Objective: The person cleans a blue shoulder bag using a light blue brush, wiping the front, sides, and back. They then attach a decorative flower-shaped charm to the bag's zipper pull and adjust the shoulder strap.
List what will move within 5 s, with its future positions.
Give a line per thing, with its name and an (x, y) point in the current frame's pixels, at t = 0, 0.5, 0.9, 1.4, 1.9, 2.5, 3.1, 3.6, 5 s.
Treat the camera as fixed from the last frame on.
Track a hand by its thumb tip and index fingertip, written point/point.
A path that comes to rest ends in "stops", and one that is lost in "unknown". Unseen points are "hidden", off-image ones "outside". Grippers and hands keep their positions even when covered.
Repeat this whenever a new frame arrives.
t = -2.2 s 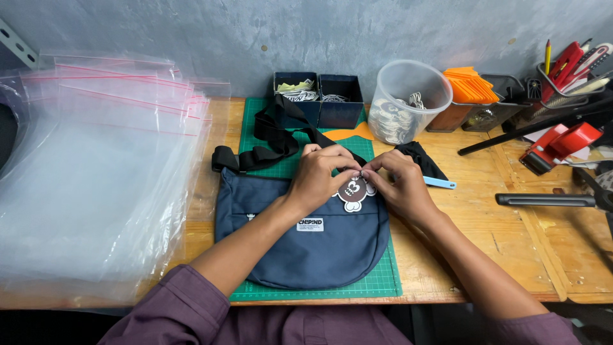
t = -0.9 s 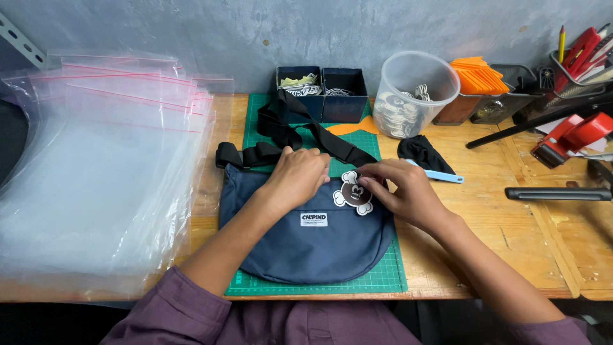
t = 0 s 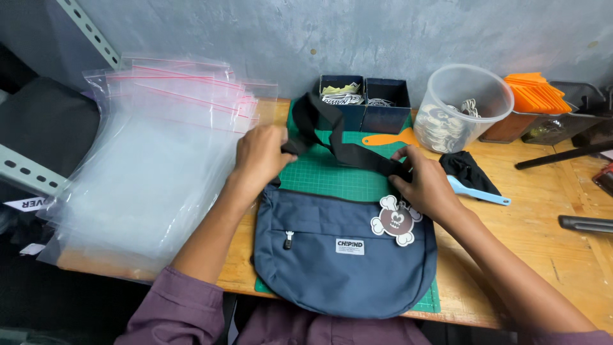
navy blue shoulder bag: (345, 251) (349, 249) (354, 219) (362, 238) (360, 246) (356, 254) (350, 240) (345, 215) (345, 231)
left hand: (291, 161)/(281, 148) (261, 129)/(257, 116) (235, 105)/(231, 79) (251, 126)/(260, 94) (287, 132)/(290, 105) (335, 200)/(318, 158) (261, 122)/(250, 121) (199, 94)/(191, 93) (295, 146)/(300, 130)
right hand: (393, 181)/(395, 158) (416, 159)/(425, 154) (450, 156)/(461, 142) (453, 139)/(442, 138) (439, 139)/(432, 160) (435, 139)/(434, 147) (451, 135)/(449, 143) (449, 135)/(454, 160) (363, 175)/(361, 158)

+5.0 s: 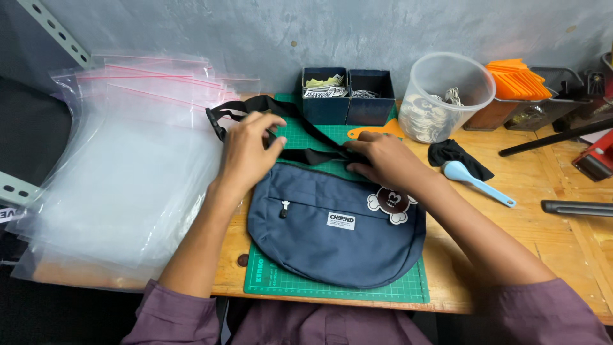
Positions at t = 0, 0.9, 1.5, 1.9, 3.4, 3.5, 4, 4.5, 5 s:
navy blue shoulder bag: (336, 226) (333, 247) (332, 244) (322, 232) (324, 229) (325, 229) (327, 230) (328, 217) (327, 221)
left hand: (282, 142)/(286, 125) (311, 183)/(314, 181) (284, 172)/(279, 167) (282, 156)/(279, 153) (302, 177)/(299, 171) (307, 181)/(303, 176) (307, 191)/(304, 177) (321, 160)/(317, 157) (322, 156)/(315, 155)
right hand: (352, 168)/(349, 151) (312, 149)/(283, 141) (348, 161)/(357, 154) (349, 153)/(364, 150) (354, 155)/(349, 146) (355, 154)/(350, 146) (355, 156)/(351, 146) (347, 178)/(340, 172) (328, 186)/(342, 204)

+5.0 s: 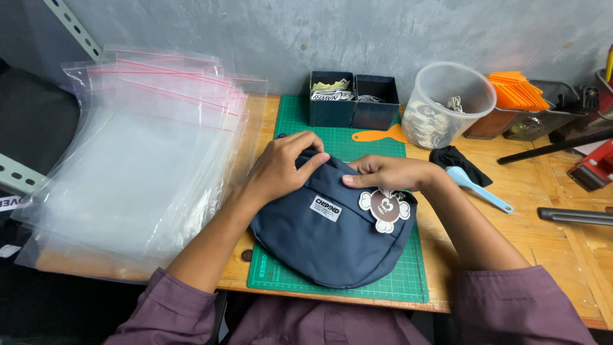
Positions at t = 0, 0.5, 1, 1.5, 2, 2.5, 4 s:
navy blue shoulder bag: (331, 218) (332, 220) (340, 211) (335, 202) (340, 198) (337, 202) (334, 198)
left hand: (328, 155)/(321, 155) (324, 165)/(308, 170) (310, 159)/(300, 151) (303, 134)/(291, 146) (307, 135)/(289, 142) (343, 182)/(345, 165) (269, 157)/(267, 158)
right hand: (334, 184)/(346, 202) (335, 177)/(343, 180) (341, 168)/(363, 185) (378, 167)/(379, 172) (375, 153)/(390, 168) (342, 178)/(343, 160) (313, 158)/(306, 152)

